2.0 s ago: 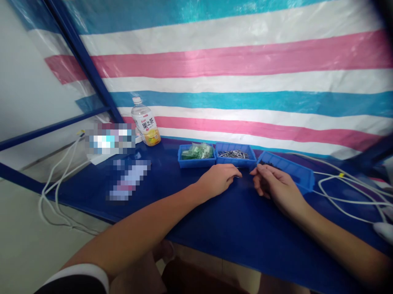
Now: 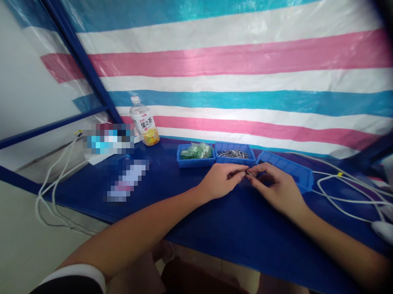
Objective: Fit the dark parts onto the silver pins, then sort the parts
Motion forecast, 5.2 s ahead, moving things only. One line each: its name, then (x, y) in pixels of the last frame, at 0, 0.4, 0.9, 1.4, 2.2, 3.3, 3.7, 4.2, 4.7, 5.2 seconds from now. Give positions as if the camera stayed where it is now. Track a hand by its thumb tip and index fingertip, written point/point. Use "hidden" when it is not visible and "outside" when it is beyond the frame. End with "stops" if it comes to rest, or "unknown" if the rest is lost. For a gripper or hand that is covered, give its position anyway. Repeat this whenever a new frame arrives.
small silver pin: (247, 171) (242, 169) (243, 174) (253, 173) (241, 169) (244, 171) (255, 159) (257, 155) hidden hidden
left hand: (244, 175)/(251, 169) (242, 173)/(236, 169) (244, 178)/(240, 170) (245, 174)/(247, 168) (241, 170)/(230, 160) (246, 175)/(246, 159) (240, 177)/(243, 167) (232, 176)/(241, 173) (229, 174)/(241, 173) (241, 171)/(248, 166)
right hand: (249, 176)/(249, 174) (249, 176)/(248, 173) (247, 180)/(247, 179) (253, 175)/(251, 168) (246, 180)/(243, 174) (244, 180)/(239, 183) (252, 168)/(248, 175) (256, 162)/(251, 167) (249, 164)/(246, 172) (244, 175)/(245, 171)

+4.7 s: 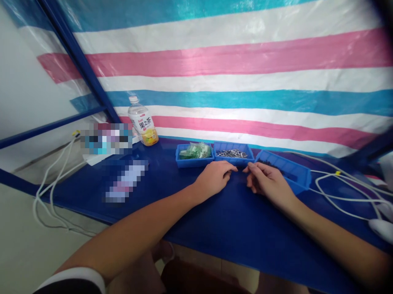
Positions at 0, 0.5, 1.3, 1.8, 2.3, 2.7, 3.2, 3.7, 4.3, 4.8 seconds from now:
small silver pin: hidden (241, 169) (244, 169) (247, 171) (249, 174) (251, 175) (244, 175) (240, 175) (246, 174) (247, 173)
left hand: (229, 174)/(240, 172) (240, 171)/(247, 166) (245, 172)/(249, 166) (240, 167)/(241, 162) (250, 175)/(247, 182) (252, 177)/(250, 178) (244, 179)/(245, 175) (241, 182)/(241, 178) (244, 176)/(246, 172) (244, 173)/(244, 171)
right hand: (248, 163)/(245, 172) (243, 174)/(244, 171) (243, 177)/(245, 170) (247, 176)/(246, 165) (249, 177)/(244, 169) (249, 176)/(246, 175) (247, 178)/(242, 178) (244, 179)/(242, 178) (245, 178)/(250, 177) (248, 178)/(245, 173)

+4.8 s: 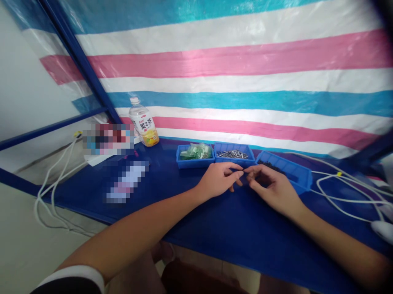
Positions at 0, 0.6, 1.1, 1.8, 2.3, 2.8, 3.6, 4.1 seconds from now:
left hand: (244, 174)/(245, 172) (242, 177)/(243, 171) (242, 177)/(239, 169) (246, 172)/(244, 166) (234, 177)/(241, 176) (231, 176)/(240, 175) stops
right hand: (249, 179)/(246, 174) (245, 180)/(242, 176) (246, 177)/(244, 177) (244, 181)/(245, 191) (277, 156)/(265, 168) (265, 161)/(256, 173) (246, 179)/(244, 183) (247, 177)/(243, 182)

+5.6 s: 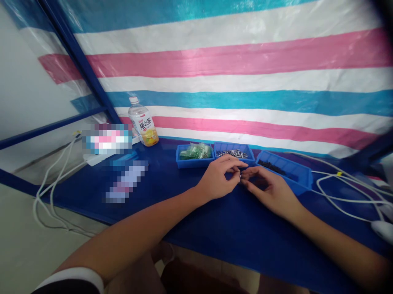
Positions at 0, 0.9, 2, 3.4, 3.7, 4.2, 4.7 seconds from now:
small silver pin: (241, 175) (246, 174) (249, 172) (244, 172) (244, 171) (254, 155) hidden
left hand: (237, 174)/(249, 167) (243, 176)/(247, 169) (246, 176)/(249, 171) (244, 176)/(241, 170) (245, 176)/(244, 163) (243, 188)/(249, 188) (237, 182)/(241, 182)
right hand: (243, 181)/(243, 176) (247, 177)/(248, 175) (251, 180)/(248, 169) (247, 179)/(244, 178) (244, 180)/(242, 185) (254, 162)/(249, 167) (248, 170)/(248, 182)

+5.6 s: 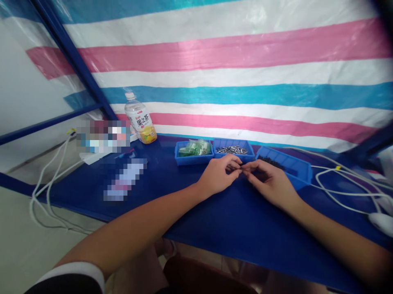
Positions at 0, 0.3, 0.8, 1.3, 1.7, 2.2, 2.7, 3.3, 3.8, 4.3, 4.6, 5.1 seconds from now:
left hand: (240, 172)/(243, 165) (240, 172)/(245, 162) (242, 170)/(245, 158) (244, 168)/(243, 171) (246, 171)/(247, 172) (239, 173)/(243, 170) (240, 172)/(246, 171) (244, 171)/(247, 161) (240, 169)/(246, 165) (239, 169)/(231, 162) (241, 172)/(237, 165) (244, 167)/(240, 158)
right hand: (246, 174)/(242, 169) (245, 174)/(246, 168) (250, 173)/(247, 164) (251, 171)/(250, 165) (246, 172)/(246, 171) (245, 172)/(247, 169) (248, 175)/(247, 173) (249, 172)/(249, 169) (246, 173)/(243, 171) (248, 170)/(244, 161) (246, 172)/(243, 169) (248, 168)/(248, 175)

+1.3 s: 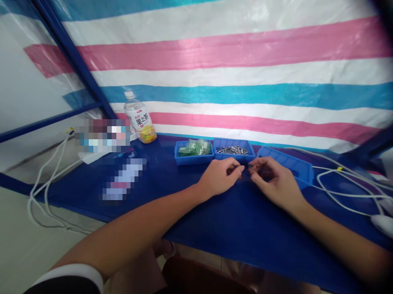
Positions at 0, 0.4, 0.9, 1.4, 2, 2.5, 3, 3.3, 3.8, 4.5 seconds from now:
small silver pin: (249, 167) (247, 170) (243, 168) (245, 172) (248, 169) (243, 169) (239, 166) (242, 168) (247, 166) hidden
left hand: (245, 168)/(244, 172) (246, 171)/(248, 172) (239, 173)/(243, 170) (240, 173)/(247, 171) (244, 172)/(248, 161) (240, 170)/(246, 166) (239, 170)/(231, 162) (241, 173)/(238, 166) (244, 167)/(241, 158) (235, 171)/(240, 166)
right hand: (251, 171)/(251, 166) (247, 173)/(246, 171) (246, 172)/(247, 169) (248, 175)/(247, 173) (250, 172)/(249, 169) (246, 173)/(244, 171) (248, 171)/(245, 161) (246, 173)/(243, 170) (248, 169)/(249, 176) (251, 174)/(242, 167)

